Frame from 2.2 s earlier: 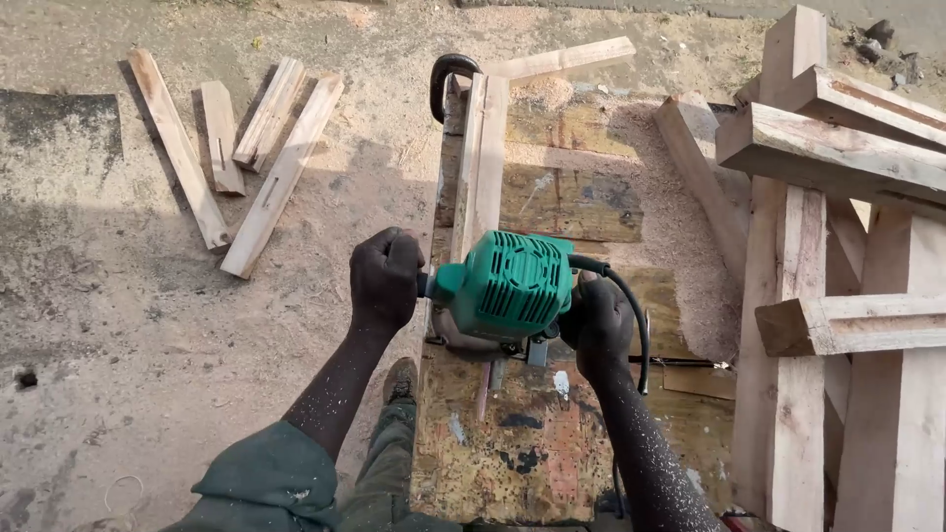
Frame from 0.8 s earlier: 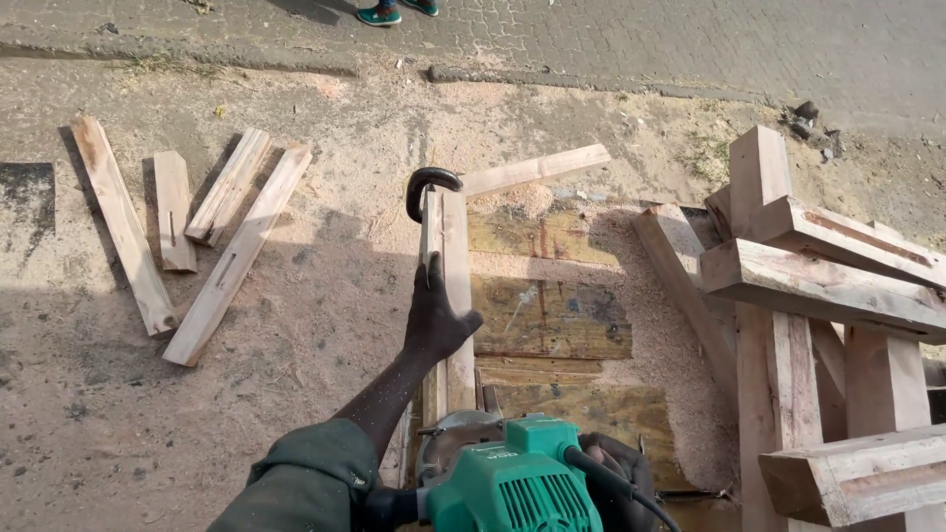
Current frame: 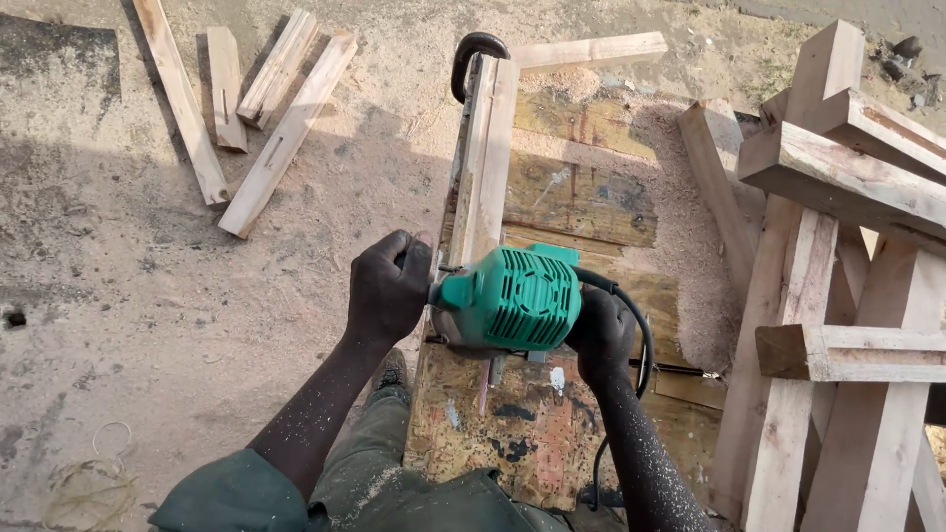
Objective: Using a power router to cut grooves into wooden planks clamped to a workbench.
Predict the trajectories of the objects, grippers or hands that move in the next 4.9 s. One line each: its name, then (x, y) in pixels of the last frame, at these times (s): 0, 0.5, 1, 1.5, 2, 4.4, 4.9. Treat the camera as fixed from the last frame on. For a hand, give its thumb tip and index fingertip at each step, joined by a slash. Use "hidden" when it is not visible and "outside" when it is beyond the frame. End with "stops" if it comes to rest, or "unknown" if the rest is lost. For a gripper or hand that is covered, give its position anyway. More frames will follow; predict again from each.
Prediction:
green power router: (511, 303) (502, 297) (502, 254) (531, 80) outside hidden hidden
short grooved wooden plank: (483, 177) (483, 177) (483, 177) (483, 177) (483, 177) (582, 215) (537, 230)
left hand: (423, 233)/(421, 268) (419, 223)/(421, 255) (427, 195)/(412, 222) (466, 16)/(462, 51) outside (612, 226)/(613, 178) (573, 218)/(549, 158)
right hand: (589, 289)/(590, 313) (573, 274)/(585, 306) (575, 254)/(557, 242) (601, 81)/(595, 106) outside unknown

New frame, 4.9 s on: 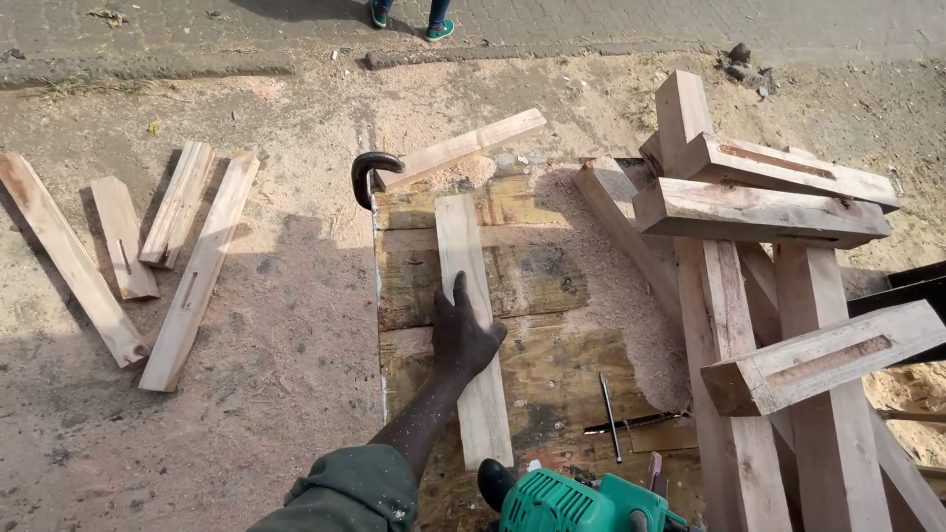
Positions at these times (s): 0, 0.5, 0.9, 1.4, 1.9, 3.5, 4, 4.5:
green power router: hidden (529, 481) (448, 461) (433, 445) (423, 339) (499, 376) hidden hidden
short grooved wooden plank: (471, 328) (412, 293) (399, 288) (399, 288) (399, 288) (397, 298) (439, 346) (417, 298)
left hand: (498, 326)/(459, 271) (430, 302)/(404, 275) (317, 458)/(338, 462) (314, 421)/(304, 460) (321, 309)/(321, 337) (407, 269)/(354, 272) (436, 349)/(463, 333) (403, 294)/(436, 290)

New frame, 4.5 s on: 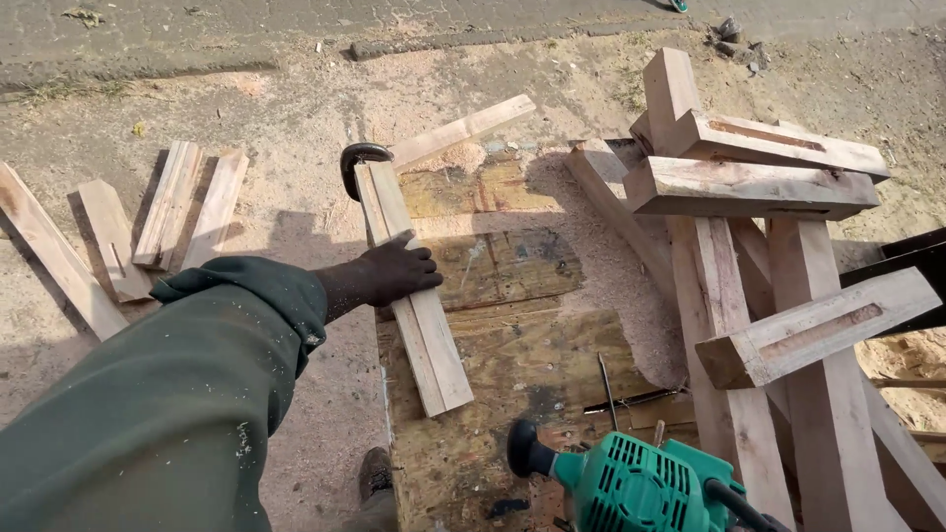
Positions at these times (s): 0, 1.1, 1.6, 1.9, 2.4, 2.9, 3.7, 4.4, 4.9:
green power router: hidden (477, 423) (488, 436) (474, 409) (457, 360) (402, 182) (404, 218) (441, 321) (464, 287)
short grooved wooden plank: (412, 288) (399, 276) (399, 276) (399, 276) (399, 276) (399, 276) (399, 276) (403, 278) (426, 254)
left hand: (398, 285)/(431, 279) (368, 417)/(381, 448) (367, 368)/(380, 400) (376, 406)/(388, 432) (359, 358)/(361, 383) (314, 170)/(323, 191) (319, 207)/(329, 227) (409, 217)/(368, 170) (414, 175)/(410, 176)

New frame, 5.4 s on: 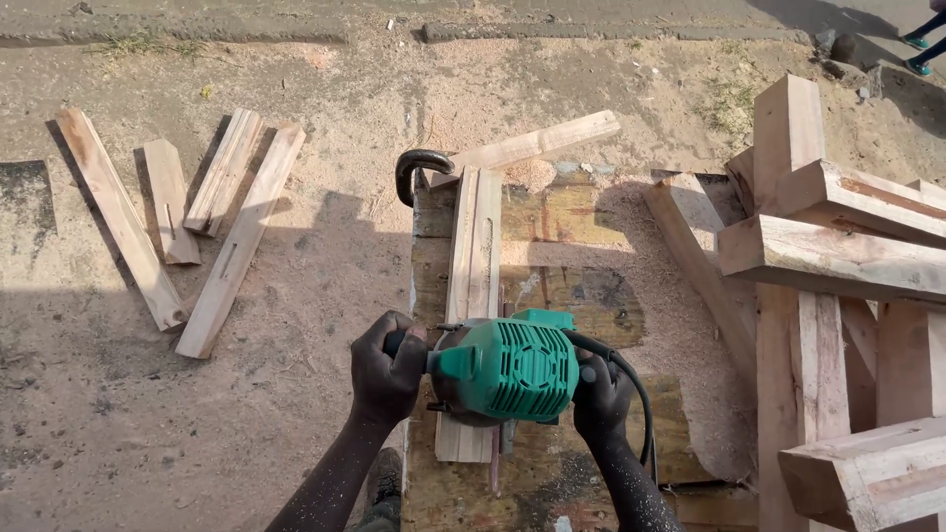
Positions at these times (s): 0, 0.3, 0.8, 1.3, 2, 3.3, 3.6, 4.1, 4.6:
green power router: (506, 369) (505, 237) (511, 112) (503, 265) (483, 480) (502, 404) outside outside outside
short grooved wooden plank: (473, 296) (473, 296) (473, 296) (473, 296) (473, 296) (473, 296) (465, 325) (453, 331) hidden
left hand: (413, 324)/(421, 345) (418, 197)/(424, 219) (442, 76)/(442, 96) (414, 228)/(415, 245) (380, 428)/(389, 439) (397, 360)/(393, 387) (432, 405)/(406, 379) (478, 384)/(434, 318) (399, 238)/(347, 158)
right hand: (584, 349)/(599, 386) (576, 217)/(588, 251) (580, 104)/(585, 130) (583, 249)/(603, 280) (573, 457)/(550, 452) (575, 399)/(572, 412) outside outside outside

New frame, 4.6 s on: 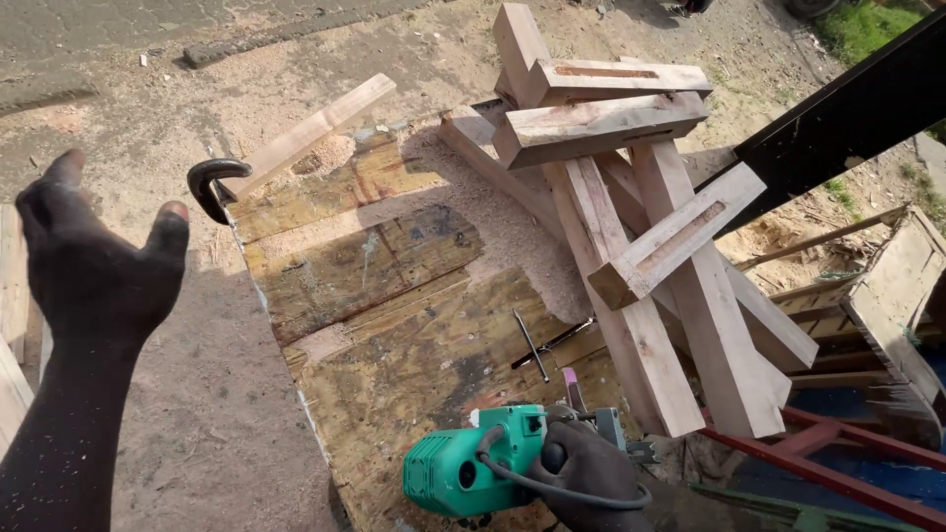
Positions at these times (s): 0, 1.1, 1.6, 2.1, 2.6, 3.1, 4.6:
green power router: (473, 465) (482, 453) (482, 459) (482, 466) (419, 492) (404, 418) (313, 272)
wooden plank with long mortise slot: (678, 235) (373, 344) (322, 315) (325, 289) (312, 282) stops
left hand: (172, 216)/(73, 157) (331, 440)/(338, 409) (343, 375)/(283, 327) (355, 315)/(294, 291) (291, 487)/(323, 518) (274, 428)/(295, 463) (194, 266)/(200, 292)

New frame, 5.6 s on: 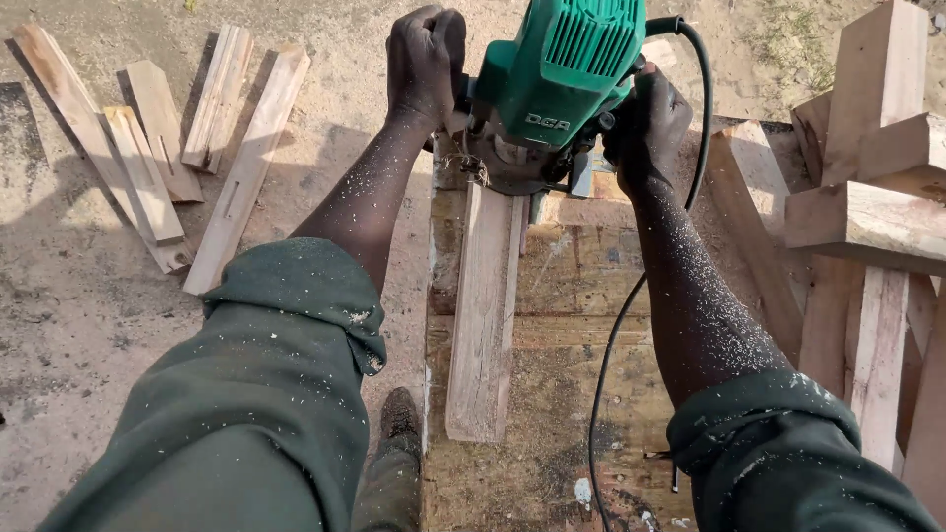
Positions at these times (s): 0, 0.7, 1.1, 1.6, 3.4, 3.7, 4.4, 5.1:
green power router: (559, 81) outside (524, 398) (558, 47) hidden outside outside (535, 503)
left hand: (447, 5)/(446, 43) (390, 526)/outside (414, 340)/(407, 370) outside/(468, 19) (562, 289)/(471, 241) (531, 319)/(480, 287) outside (417, 438)/(412, 477)
right hand: (646, 66)/(644, 111) outside/(604, 531) (623, 389)/(596, 366) (639, 37)/(634, 79) unknown

